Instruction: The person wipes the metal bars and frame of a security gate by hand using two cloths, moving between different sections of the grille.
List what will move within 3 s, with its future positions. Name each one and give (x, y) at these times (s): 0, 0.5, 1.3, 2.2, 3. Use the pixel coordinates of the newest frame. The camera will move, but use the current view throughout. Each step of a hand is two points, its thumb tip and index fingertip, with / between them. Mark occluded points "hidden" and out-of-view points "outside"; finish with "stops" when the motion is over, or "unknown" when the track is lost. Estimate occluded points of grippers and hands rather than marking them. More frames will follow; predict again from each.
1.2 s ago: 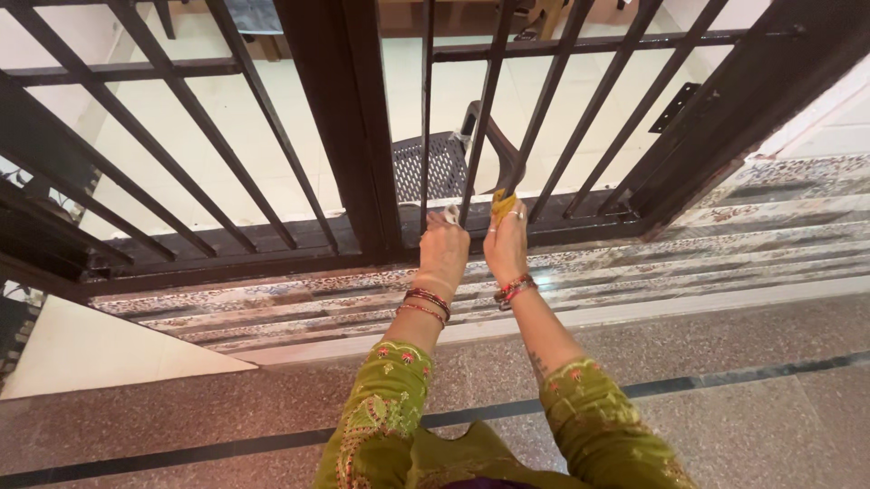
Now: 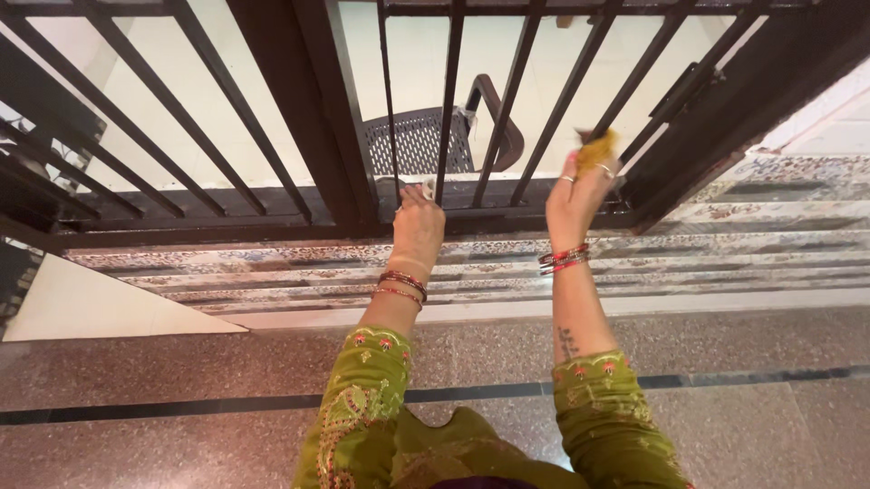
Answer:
yellow cloth: (594, 149) (561, 183) (601, 178) (633, 197) (592, 210)
left hand: (426, 211)/(418, 188) (427, 212)/(419, 192) (435, 255)/(421, 196) (444, 260)/(421, 197) (441, 260)/(423, 199)
right hand: (578, 158)/(612, 143) (562, 193)/(579, 173) (593, 186)/(617, 168) (619, 200)/(624, 198) (596, 227)/(598, 200)

